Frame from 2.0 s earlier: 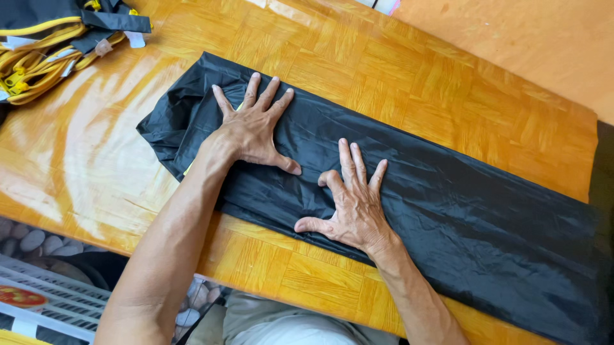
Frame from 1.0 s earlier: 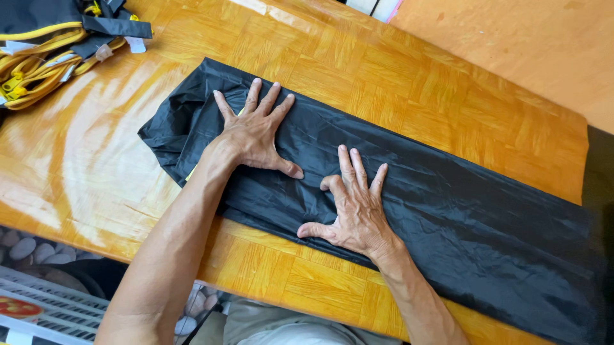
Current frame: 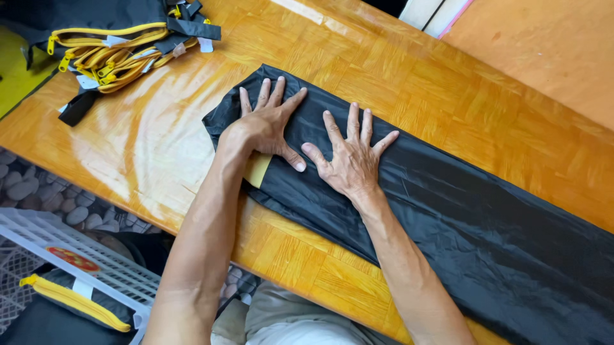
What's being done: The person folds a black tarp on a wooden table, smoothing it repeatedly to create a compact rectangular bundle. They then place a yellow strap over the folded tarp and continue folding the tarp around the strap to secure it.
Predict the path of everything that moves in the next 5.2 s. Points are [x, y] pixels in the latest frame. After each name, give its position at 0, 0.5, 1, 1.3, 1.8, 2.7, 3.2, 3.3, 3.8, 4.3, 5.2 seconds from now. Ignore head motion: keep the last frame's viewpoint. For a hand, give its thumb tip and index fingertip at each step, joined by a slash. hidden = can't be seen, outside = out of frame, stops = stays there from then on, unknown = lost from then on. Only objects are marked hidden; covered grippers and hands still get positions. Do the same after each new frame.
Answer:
black tarp with yellow triangle patch: [417, 213] [419, 216] [421, 217] [417, 212] [416, 211] [412, 212] [413, 213] [411, 213] [411, 210] [413, 209] [405, 203]
left hand: [307, 177]/[303, 90] [272, 78]/[252, 54] [279, 67]/[268, 55] [275, 72]/[269, 58] [275, 68]/[275, 56] [365, 119]/[359, 92] [343, 123]/[337, 95] [342, 124]/[337, 95] [340, 135]/[334, 97] [296, 75]/[293, 60] [229, 137]/[233, 128]
right hand: [306, 146]/[327, 114] [279, 204]/[296, 147] [278, 208]/[296, 150] [278, 209]/[296, 148] [277, 209]/[295, 148] [278, 207]/[295, 150] [278, 207]/[297, 149] [277, 208]/[296, 149] [334, 112]/[348, 99] [305, 101]/[315, 85] [257, 123]/[294, 91]

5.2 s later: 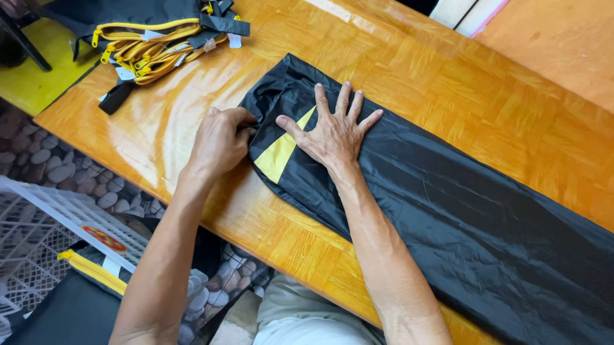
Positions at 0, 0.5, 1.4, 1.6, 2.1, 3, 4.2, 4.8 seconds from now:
black tarp with yellow triangle patch: [427, 206] [424, 205] [424, 210] [424, 209] [417, 208] [419, 199] [439, 210] [452, 214]
left hand: [253, 131]/[257, 122] [242, 135]/[250, 127] [301, 168]/[286, 127] [303, 171]/[286, 126] [306, 173]/[294, 134] [302, 178]/[302, 140] [396, 139]/[389, 101] [390, 141]/[388, 98]
right hand: [281, 119]/[319, 88] [274, 127]/[317, 87] [289, 139]/[313, 89] [285, 132]/[315, 89] [289, 102]/[314, 85] [308, 166]/[323, 128] [380, 243]/[408, 194] [522, 314]/[569, 280]

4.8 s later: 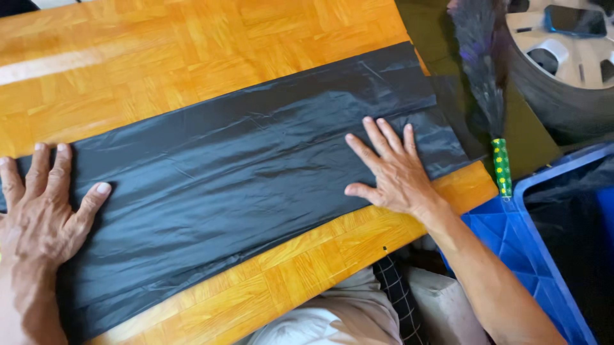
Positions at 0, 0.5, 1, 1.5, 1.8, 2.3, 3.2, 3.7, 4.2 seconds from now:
left hand: [106, 184]/[64, 144] [122, 183]/[78, 140] [178, 198]/[132, 147] [78, 158]/[43, 138] [29, 157]/outside [138, 180]/[96, 145] [153, 185]/[87, 151] [153, 188]/[84, 150] [153, 189]/[83, 153]
right hand: [346, 191]/[348, 136] [294, 185]/[295, 123] [128, 196]/[119, 144] [124, 194]/[129, 145] [123, 199]/[129, 145] [133, 193]/[139, 138] [266, 191]/[263, 124] [412, 110]/[427, 86] [359, 193]/[362, 144]

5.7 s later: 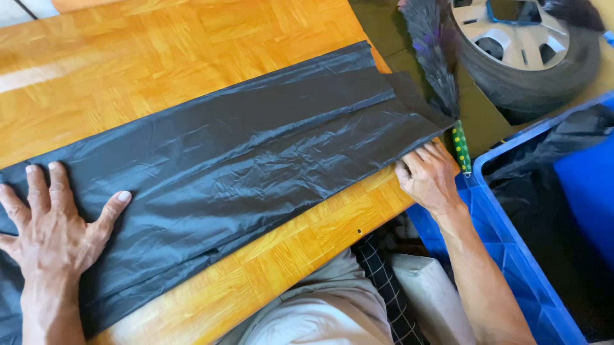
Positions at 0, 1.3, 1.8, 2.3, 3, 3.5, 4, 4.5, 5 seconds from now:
black tarp with yellow triangle patch: [197, 187] [189, 189] [208, 178] [204, 182] [198, 184] [188, 182] [188, 185] stops
right hand: [403, 158]/[404, 158] [318, 229]/[322, 203] [361, 205]/[379, 179] [403, 175]/[414, 165] [407, 171]/[414, 158] [306, 239]/[307, 207] [260, 261]/[258, 237] [263, 258]/[260, 235] [238, 241]/[227, 236]

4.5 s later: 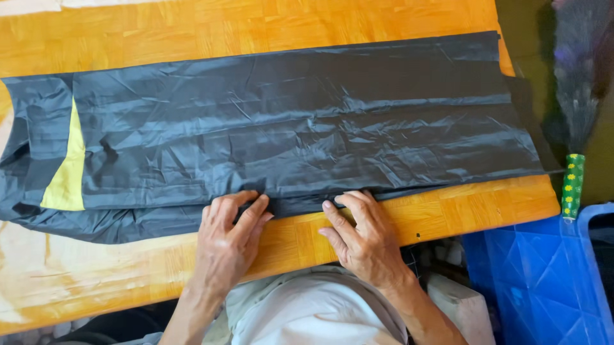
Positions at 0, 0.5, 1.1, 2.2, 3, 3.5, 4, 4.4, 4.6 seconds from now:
black tarp with yellow triangle patch: [273, 136] [278, 136] [274, 138] [283, 131] [282, 132] stops
left hand: [264, 212]/[263, 197] [249, 218]/[236, 194] [244, 218]/[233, 197] [293, 208]/[293, 165] [296, 204]/[297, 164] [299, 201]/[294, 162] [156, 203]/[117, 182] [155, 196]/[112, 177] [230, 176]/[194, 139]
right hand: [321, 226]/[326, 203] [304, 201]/[296, 192] [303, 190]/[290, 186] [324, 250]/[334, 184] [469, 180]/[518, 145] [301, 173]/[304, 127] stops

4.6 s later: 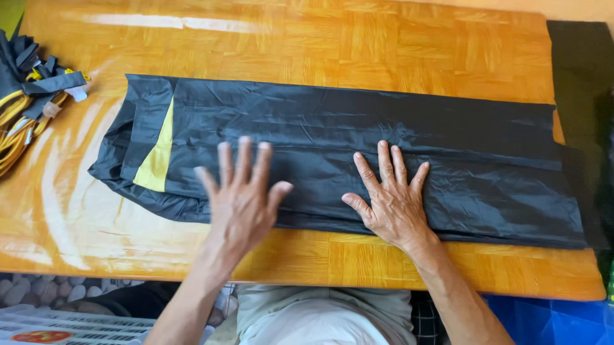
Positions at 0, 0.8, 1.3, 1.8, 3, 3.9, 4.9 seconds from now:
black tarp with yellow triangle patch: [341, 161] [335, 163] [325, 183] [324, 193] [321, 193] [320, 196] [331, 196]
left hand: [286, 185]/[264, 148] [349, 221]/[349, 182] [343, 227]/[344, 191] [337, 235]/[355, 212] [334, 237]/[344, 219] [182, 226]/[163, 240] [339, 217]/[336, 164]
right hand: [344, 198]/[356, 157] [349, 116]/[348, 89] [354, 187]/[356, 193] [360, 217]/[350, 214] [325, 191]/[326, 156] [316, 205]/[324, 160] [433, 198]/[471, 161]

